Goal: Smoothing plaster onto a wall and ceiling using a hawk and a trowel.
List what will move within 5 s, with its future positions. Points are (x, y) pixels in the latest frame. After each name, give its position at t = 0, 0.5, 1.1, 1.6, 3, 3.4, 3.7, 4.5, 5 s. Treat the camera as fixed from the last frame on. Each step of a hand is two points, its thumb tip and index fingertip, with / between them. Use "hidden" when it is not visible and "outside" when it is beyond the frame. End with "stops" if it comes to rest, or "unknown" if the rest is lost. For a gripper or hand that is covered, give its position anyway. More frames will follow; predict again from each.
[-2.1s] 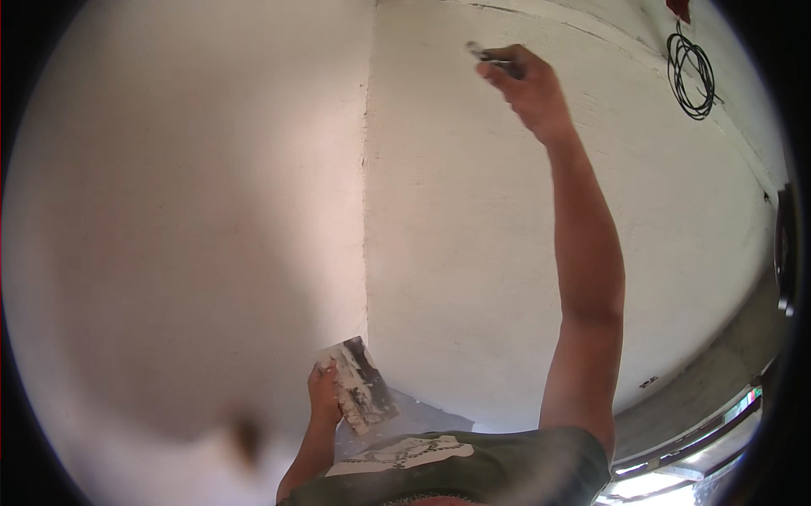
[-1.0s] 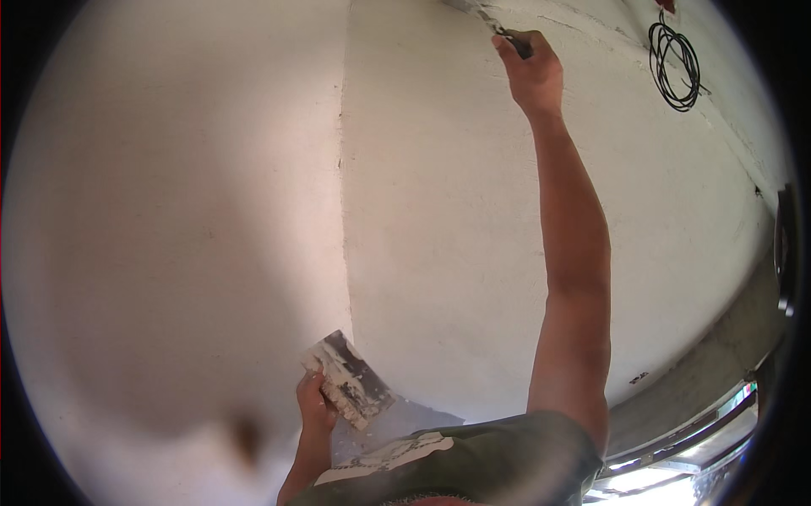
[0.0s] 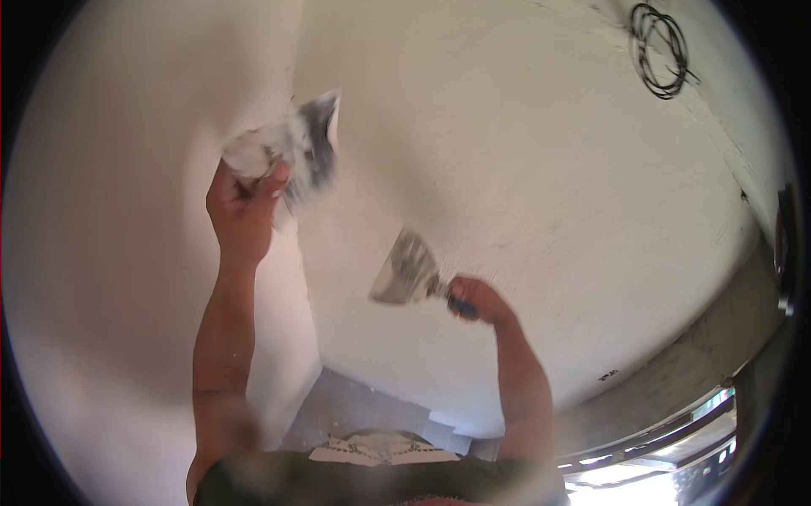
rectangular steel plastering trowel: (289, 149) outside (345, 32) (308, 142) (290, 357) (284, 362) (295, 331) (309, 268) (293, 336)
blue-handled putty knife: (418, 278) (430, 354) (425, 274) (386, 224) (454, 5) outside (386, 110) (387, 107) (296, 291)
left hand: (277, 167)/(271, 145) (391, 18)/(430, 1) (331, 61)/(338, 36) (280, 131)/(284, 113) (269, 349)/(270, 336) (266, 351)/(269, 340) (259, 309)/(270, 300) (261, 238)/(286, 223) (276, 309)/(278, 306)
right hand: (447, 284)/(450, 297) (451, 371)/(447, 378) (448, 306)/(443, 307) (427, 250)/(418, 257) (454, 16)/(450, 17) outside (401, 182)/(405, 171) (444, 132)/(442, 132) (298, 301)/(303, 300)

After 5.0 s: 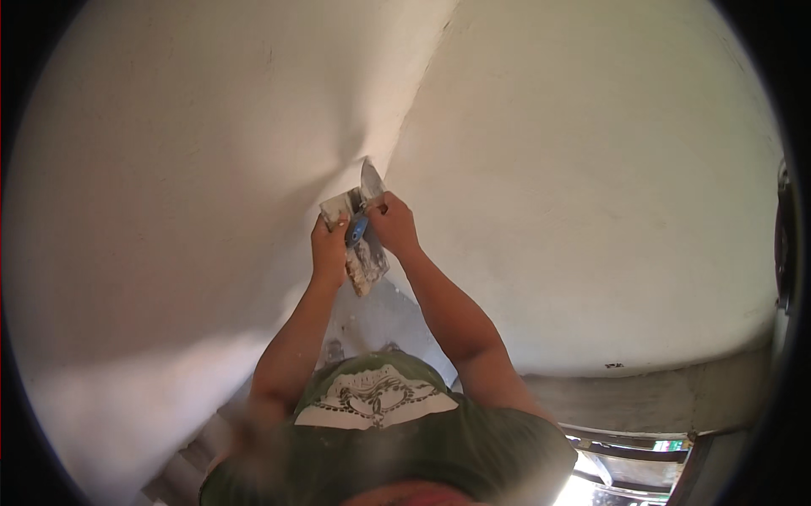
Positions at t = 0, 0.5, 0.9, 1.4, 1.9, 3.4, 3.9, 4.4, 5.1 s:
rectangular steel plastering trowel: (357, 247) (372, 283) (376, 285) (376, 276) (434, 152) (432, 240) (446, 267) (471, 117) hidden
blue-handled putty knife: (369, 194) (534, 111) outside (707, 33) (522, 190) hidden hidden hidden (556, 330)
left hand: (346, 212)/(347, 208) (348, 270)/(349, 262) (351, 271)/(356, 262) (352, 262)/(365, 252) (406, 111)/(428, 105) (430, 239)/(422, 231) (443, 267)/(441, 255) (456, 124)/(449, 103) unknown
right hand: (370, 206)/(374, 205) (522, 153)/(513, 140) outside (709, 78)/(674, 57) (546, 225)/(552, 208) unknown

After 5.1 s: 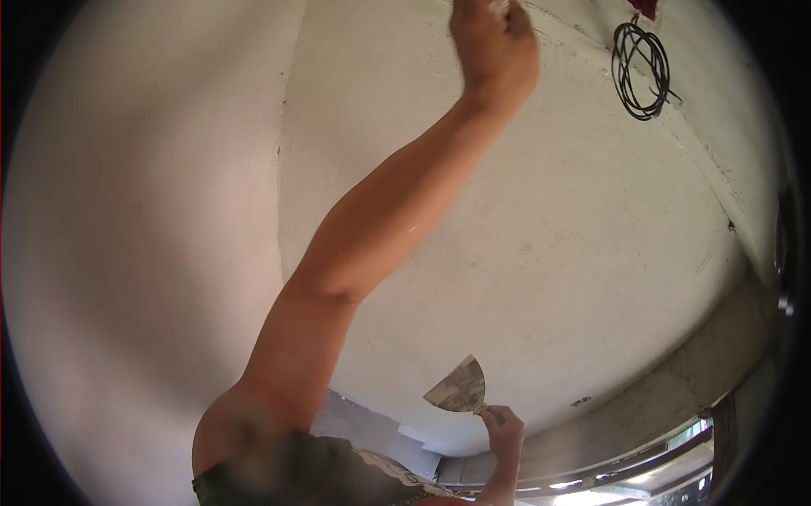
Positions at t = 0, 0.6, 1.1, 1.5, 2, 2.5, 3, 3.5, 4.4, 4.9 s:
rectangular steel plastering trowel: (499, 6) outside outside outside outside outside (312, 68) (322, 68) (310, 160) (298, 196)
blue-handled putty knife: (464, 392) (435, 404) (417, 402) (418, 401) (412, 402) (402, 406) (420, 326) (378, 200) (366, 178) (386, 217)
left hand: (512, 7)/outside outside outside outside outside outside (299, 60)/(302, 42) (303, 56)/(304, 48) (297, 175)/(287, 161) (274, 179)/(284, 168)
right hand: (485, 414)/(492, 411) (452, 419)/(453, 421) (435, 418)/(433, 421) (433, 416)/(430, 419) (427, 419)/(425, 420) (418, 418)/(418, 423) (441, 356)/(443, 347) (403, 257)/(415, 245) (385, 231)/(398, 225) (423, 255)/(423, 233)

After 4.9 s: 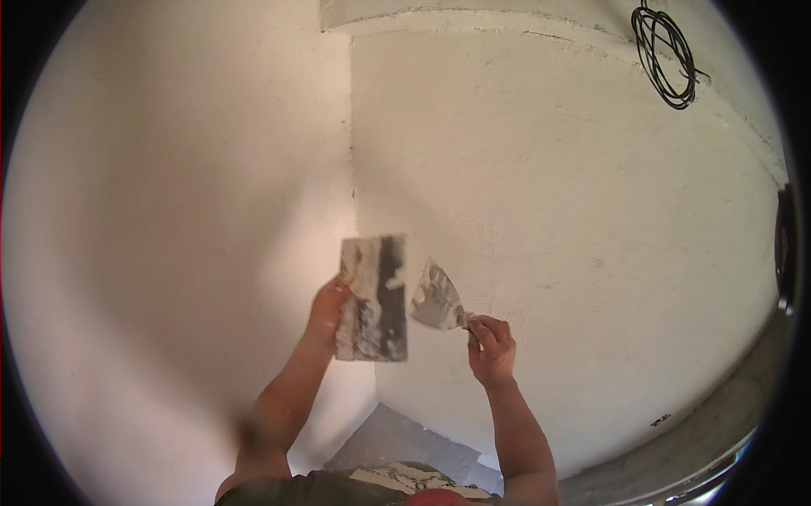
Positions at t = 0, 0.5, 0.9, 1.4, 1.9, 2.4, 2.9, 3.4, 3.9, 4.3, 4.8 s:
rectangular steel plastering trowel: (373, 297) (291, 10) outside outside outside outside outside (456, 367) outside outside outside
blue-handled putty knife: (444, 306) (443, 385) (463, 390) (452, 391) (462, 404) (469, 419) (461, 417) outside hidden hidden hidden
left hand: (353, 288)/(360, 274) outside outside outside outside outside outside (458, 352)/(464, 351) outside outside outside
right hand: (475, 333)/(472, 320) (461, 410)/(462, 397) (470, 412)/(474, 400) (463, 410)/(464, 399) (468, 427)/(471, 419) (471, 443)/(476, 434) (455, 443)/(465, 436) outside unknown

